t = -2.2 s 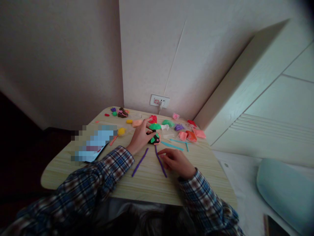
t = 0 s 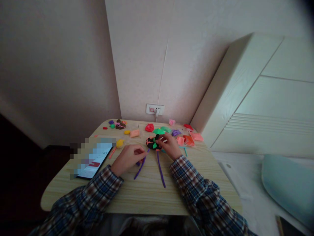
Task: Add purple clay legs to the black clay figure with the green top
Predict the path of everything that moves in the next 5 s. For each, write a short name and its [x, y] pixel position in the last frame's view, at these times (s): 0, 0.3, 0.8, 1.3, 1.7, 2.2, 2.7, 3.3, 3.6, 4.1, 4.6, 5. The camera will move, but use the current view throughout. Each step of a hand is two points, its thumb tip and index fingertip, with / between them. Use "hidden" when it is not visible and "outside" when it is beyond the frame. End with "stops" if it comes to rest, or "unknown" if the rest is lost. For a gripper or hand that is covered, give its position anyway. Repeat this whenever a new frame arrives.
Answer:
purple clay strip: [141, 167] [147, 168] [152, 167] [147, 166] [135, 163] [131, 169] [129, 173] [135, 157] [137, 156] [143, 163] [143, 163] [147, 161]
small purple clay lump: [138, 164] hidden hidden hidden [126, 160] hidden hidden hidden hidden [136, 142] stops
left hand: [148, 154]/[146, 158] [150, 156]/[149, 156] [155, 157]/[155, 157] [150, 155]/[149, 156] [136, 153]/[135, 154] [132, 160]/[131, 161] [131, 161]/[131, 163] [138, 147]/[138, 146] [142, 146]/[140, 146] [151, 153]/[149, 155] [151, 155]/[148, 156] [148, 163]/[148, 161]
right hand: [156, 140]/[157, 139] [157, 140]/[158, 139] [158, 139]/[160, 139] [159, 138]/[160, 138] [159, 139]/[160, 139] [159, 139]/[161, 139] [158, 139]/[160, 140] [158, 139]/[160, 139] [158, 139]/[160, 140] [159, 139]/[160, 139] [154, 142]/[155, 141] [164, 150]/[164, 151]

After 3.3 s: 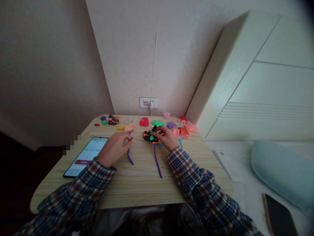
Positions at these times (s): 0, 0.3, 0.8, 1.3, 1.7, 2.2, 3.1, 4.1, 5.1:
purple clay strip: [129, 153] [130, 152] [136, 158] [136, 157] [141, 156] [138, 156] [135, 155] [172, 154] [170, 164]
black clay figure with green top: [151, 135] [151, 135] [151, 135] [148, 139] stops
teal plastic clay knife: [160, 145] [160, 145] [160, 145] [160, 145] [160, 145] [164, 146] [161, 148] [183, 140] [180, 153]
left hand: [131, 142]/[132, 141] [135, 141]/[134, 141] [145, 147]/[144, 150] [145, 149]/[143, 150] [143, 157]/[143, 155] [135, 161]/[139, 157] [138, 155]/[139, 153] [168, 165]/[177, 159] [171, 186]/[174, 174]
right hand: [152, 133]/[155, 133] [152, 132]/[155, 133] [153, 132]/[154, 132] [149, 136]/[149, 135] [159, 143]/[159, 144] [171, 147]/[172, 147] [163, 153]/[166, 158] [185, 146]/[186, 150] [188, 155]/[186, 154]

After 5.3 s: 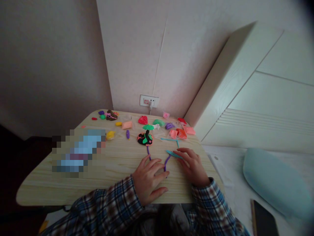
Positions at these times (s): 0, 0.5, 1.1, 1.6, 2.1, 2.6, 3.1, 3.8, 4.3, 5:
purple clay strip: [165, 163] [164, 163] [165, 164] [167, 161] [167, 160] [152, 150] [146, 138] [148, 141] [148, 145] [148, 144]
teal plastic clay knife: [176, 155] [174, 154] [173, 155] [175, 155] [175, 154] [179, 154] [186, 155] stops
left hand: [167, 190]/[170, 175] [162, 175]/[165, 173] [161, 175]/[164, 172] [169, 185]/[170, 171] [161, 169]/[164, 170] [141, 148]/[150, 139] [145, 131]/[144, 122] [150, 142]/[152, 143] [153, 147]/[152, 147] [151, 145]/[149, 148]
right hand: [180, 158]/[174, 152] [181, 162]/[169, 154] [178, 157]/[170, 152] [181, 153]/[175, 148] [177, 157]/[177, 154] [168, 146]/[164, 142] [147, 136]/[148, 137] [150, 139]/[152, 141] [150, 142]/[148, 144] [151, 140]/[150, 140]

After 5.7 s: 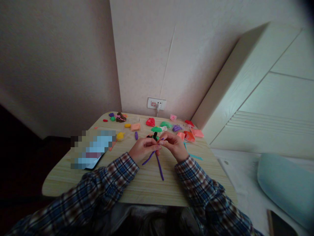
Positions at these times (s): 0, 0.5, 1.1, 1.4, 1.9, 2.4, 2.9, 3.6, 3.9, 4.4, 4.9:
purple clay strip: [154, 151] [157, 148] [155, 151] [158, 149] [155, 152] [157, 148] [156, 148] [158, 145] [159, 139] [156, 140] [155, 139]
left hand: [163, 147]/[158, 150] [163, 148]/[163, 149] [163, 146]/[163, 150] [165, 150]/[165, 150] [164, 148]/[165, 152] [163, 147]/[163, 149] [163, 145]/[164, 148] [163, 147]/[163, 145] [160, 146]/[158, 140] [156, 141]/[155, 141] [157, 141]/[154, 137]
right hand: [159, 142]/[162, 144] [161, 142]/[162, 143] [161, 141]/[160, 142] [162, 141]/[162, 143] [162, 141]/[163, 142] [160, 143]/[160, 143] [160, 143]/[158, 143] [160, 141]/[161, 142] [164, 137]/[164, 136] [158, 141]/[158, 140] [155, 144]/[157, 143]

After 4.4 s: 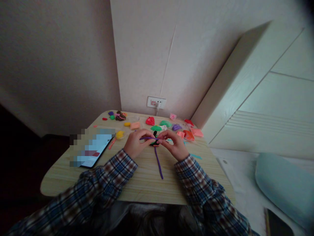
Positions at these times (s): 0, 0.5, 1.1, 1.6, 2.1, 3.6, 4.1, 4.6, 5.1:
purple clay strip: [155, 139] [155, 138] [156, 139] [156, 142] [156, 143] [156, 148] [158, 146] [152, 147] [156, 144]
left hand: [156, 140]/[154, 139] [157, 140]/[154, 136] [157, 140]/[155, 138] [155, 136]/[155, 136] [155, 138]/[155, 137] [155, 139]/[153, 140] [158, 142]/[158, 138] [155, 139]/[152, 140] [159, 145]/[158, 134]
right hand: [157, 140]/[158, 139] [155, 142]/[156, 142] [154, 143]/[155, 146] [155, 144]/[154, 147] [154, 144]/[155, 148] [153, 146]/[152, 151] [155, 144]/[153, 150] [154, 144]/[154, 152] [157, 141]/[158, 146]

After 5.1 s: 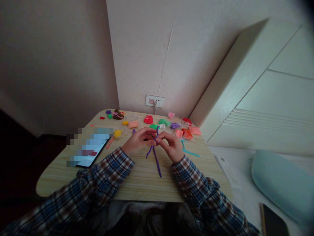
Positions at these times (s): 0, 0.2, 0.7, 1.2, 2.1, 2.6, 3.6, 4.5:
left hand: [158, 144]/[157, 133] [158, 145]/[156, 142] [158, 145]/[155, 146] [159, 145]/[156, 145] stops
right hand: [156, 139]/[157, 144] [159, 137]/[158, 138] [158, 139]/[158, 141] [157, 140]/[158, 142] [157, 141]/[158, 142] [157, 140]/[157, 141] [156, 141]/[157, 142] [157, 139]/[160, 141]

